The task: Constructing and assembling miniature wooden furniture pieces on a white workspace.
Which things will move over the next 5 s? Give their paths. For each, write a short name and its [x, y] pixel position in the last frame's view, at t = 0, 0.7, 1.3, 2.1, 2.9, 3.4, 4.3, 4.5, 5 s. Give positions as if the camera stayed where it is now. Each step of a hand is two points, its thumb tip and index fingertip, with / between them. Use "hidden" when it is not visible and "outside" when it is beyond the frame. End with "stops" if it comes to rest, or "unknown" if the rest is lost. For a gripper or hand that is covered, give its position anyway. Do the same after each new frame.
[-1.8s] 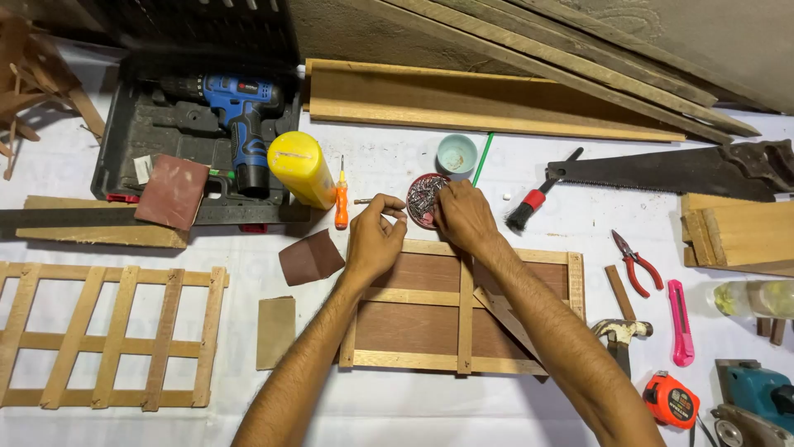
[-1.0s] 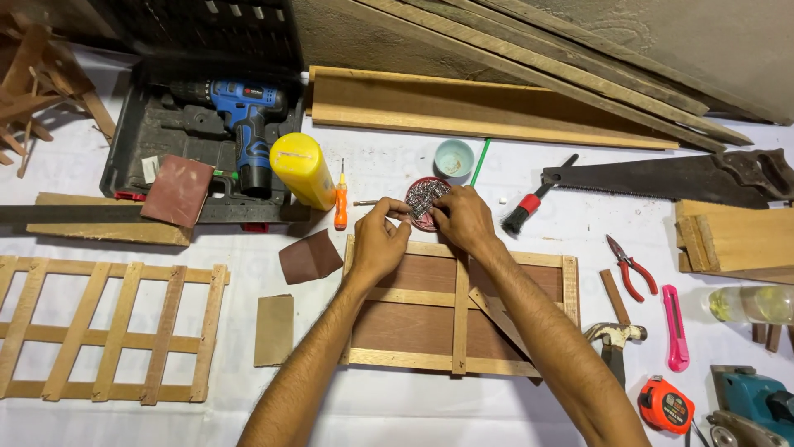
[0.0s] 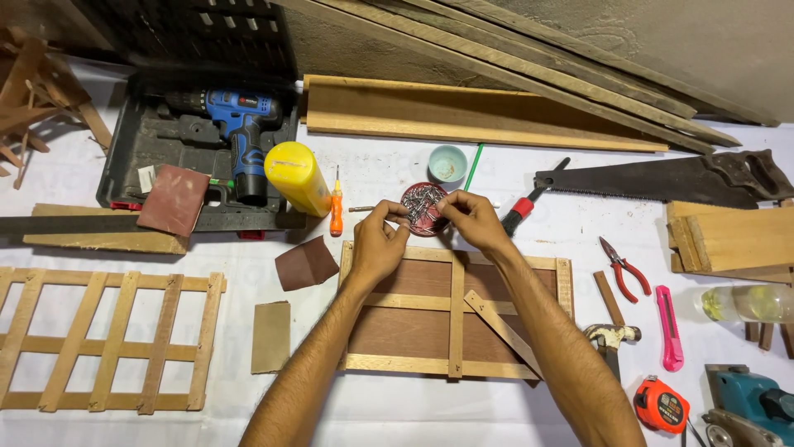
claw hammer with black handle: [608, 348] [608, 348] [608, 348] [602, 343] [601, 369] [580, 382] [615, 352] [618, 349] [634, 350]
short light wooden brace strip: [502, 329] [502, 329] [502, 329] [483, 298] [478, 297] [477, 295] [477, 289] [477, 284] [473, 284]
small metal nail: [438, 207] [446, 241] [535, 348] [567, 423] [558, 421] [554, 418] [550, 420] [550, 415] [550, 407]
left hand: [404, 226]/[405, 213] [452, 254]/[452, 228] [529, 358]/[535, 353] [561, 428]/[560, 419] [552, 424]/[548, 414] [550, 424]/[548, 415] [545, 435]/[547, 418] [546, 428]/[548, 411] [548, 410]/[545, 402]
right hand: [440, 207]/[438, 211] [452, 237]/[451, 248] [541, 344]/[533, 346] [605, 426]/[645, 401] outside outside [627, 430]/[646, 411] [630, 429]/[649, 407] [645, 444]/[642, 423]

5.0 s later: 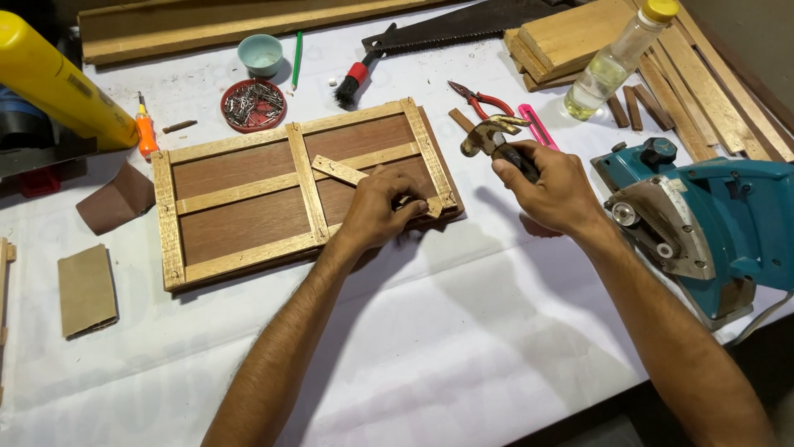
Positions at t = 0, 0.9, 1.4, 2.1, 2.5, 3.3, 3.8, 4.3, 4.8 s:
claw hammer with black handle: [501, 145] [456, 187] [480, 149] [482, 146] [469, 174] [502, 157] [494, 175] [476, 165] [476, 165]
left hand: [425, 207]/[420, 202] [424, 206]/[421, 203] [426, 205]/[421, 203] [408, 204]/[411, 190] [408, 206]/[411, 190] [409, 208]/[414, 195] [413, 202]/[409, 200] [309, 166]/[306, 163] [252, 139]/[243, 127]
right hand: [500, 163]/[502, 161] [458, 208]/[461, 199] [481, 181]/[488, 193] [476, 178]/[481, 195] [472, 192]/[478, 196] [501, 174]/[520, 170] [485, 182]/[508, 167] [372, 188]/[379, 174] [274, 132]/[286, 125]

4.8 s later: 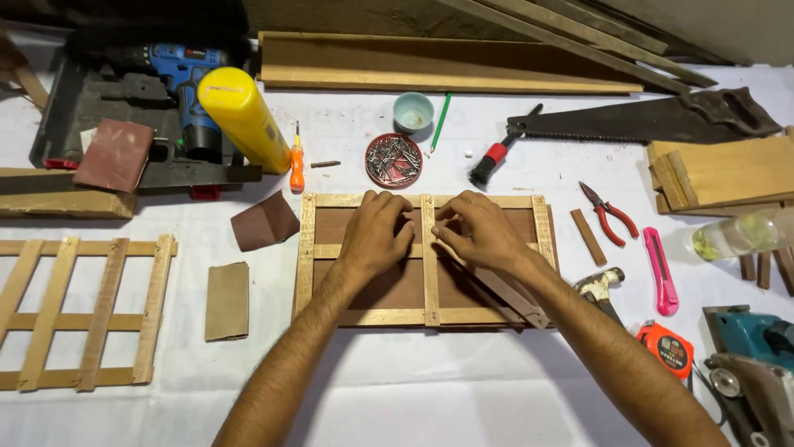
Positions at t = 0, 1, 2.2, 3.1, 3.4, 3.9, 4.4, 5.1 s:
folded dark red sandpaper with gray back: [264, 221] [264, 221] [294, 190] [423, 219] [447, 253] [451, 257] [449, 258] [455, 268]
short light wooden brace strip: [496, 283] [483, 260] [483, 260] [447, 250] [468, 274] [438, 243] [435, 246] [439, 251]
left hand: [411, 226]/[405, 212] [384, 174]/[382, 160] [262, 197]/[230, 175] [424, 209]/[425, 185] [453, 249]/[436, 232] [449, 282]/[451, 263] [448, 276]/[449, 267] [450, 293]/[454, 277]
right hand: [435, 232]/[443, 222] [412, 158]/[420, 157] [305, 182]/[308, 182] [451, 247]/[423, 213] [477, 271]/[454, 249] [474, 284]/[463, 264] [475, 284]/[462, 268] [485, 306]/[468, 277]

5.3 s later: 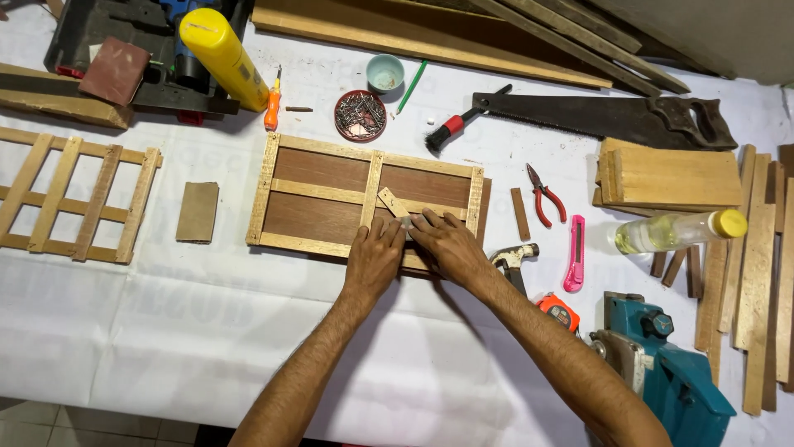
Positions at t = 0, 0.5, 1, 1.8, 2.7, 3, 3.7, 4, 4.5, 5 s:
folded dark red sandpaper with gray back: [406, 222] [411, 232] [407, 232] [411, 243] [407, 235] [403, 229] [405, 231] [401, 225] stops
left hand: [393, 243]/[399, 225] [389, 243]/[391, 228] [394, 250]/[401, 235] [396, 260]/[404, 243] [394, 251]/[400, 234] [395, 247]/[399, 230] stops

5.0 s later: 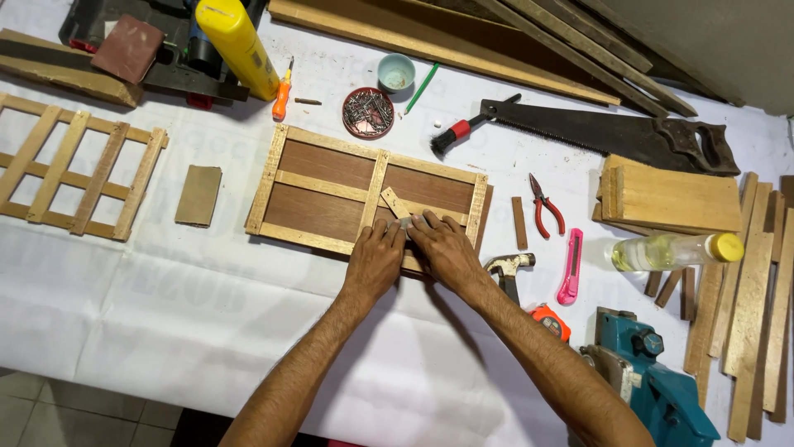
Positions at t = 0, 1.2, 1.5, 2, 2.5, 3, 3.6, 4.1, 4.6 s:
folded dark red sandpaper with gray back: [406, 223] [479, 358] [309, 243] [195, 141] [203, 132] [219, 163] [248, 221] hidden hidden
short light wooden brace strip: [401, 210] [437, 246] stops
left hand: [394, 244]/[397, 230] [447, 276]/[440, 274] [318, 208]/[314, 209] [209, 145]/[204, 141] [213, 142]/[206, 135] [229, 136]/[218, 124] [500, 249]/[494, 241] [747, 398]/[752, 387] [761, 359]/[766, 343]
right hand: [420, 251]/[412, 227] [480, 289]/[480, 278] [358, 221]/[363, 218] [249, 148]/[254, 144] [270, 146]/[266, 124] [263, 151]/[275, 132] [521, 277]/[540, 265] [766, 417]/[789, 409] outside

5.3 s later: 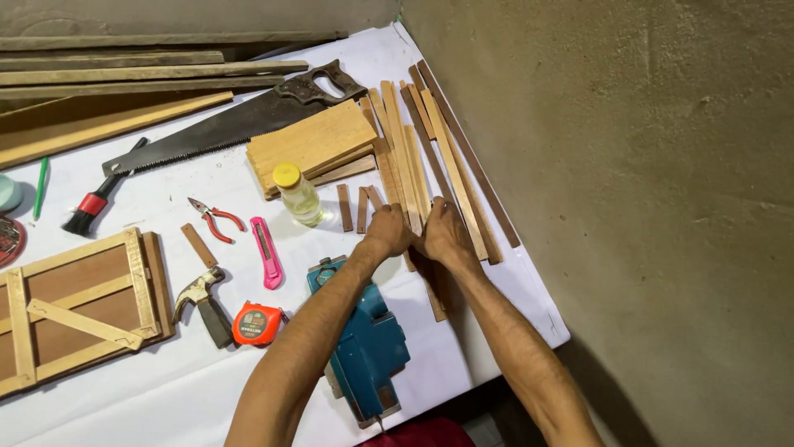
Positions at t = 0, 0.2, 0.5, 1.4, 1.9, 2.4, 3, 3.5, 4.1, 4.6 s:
long pale wooden slat: hidden hidden hidden hidden hidden hidden hidden [422, 184] [428, 189] [324, 132]
left hand: [412, 234]/[394, 214] [421, 216]/[398, 207] [444, 194]/[427, 190] [434, 198]/[410, 197] [438, 194]/[413, 189] [435, 221]/[405, 202] [419, 228]/[400, 202] [436, 225]/[415, 226] [433, 195]/[423, 203] [362, 167]/[358, 166]
right hand: [412, 240]/[441, 199] [422, 238]/[445, 207] [446, 228]/[461, 203] [442, 224]/[461, 198] [469, 207]/[476, 192] [462, 219]/[468, 202] [441, 225]/[453, 223] [437, 229]/[450, 223] [451, 203]/[452, 212] [397, 209]/[388, 204]

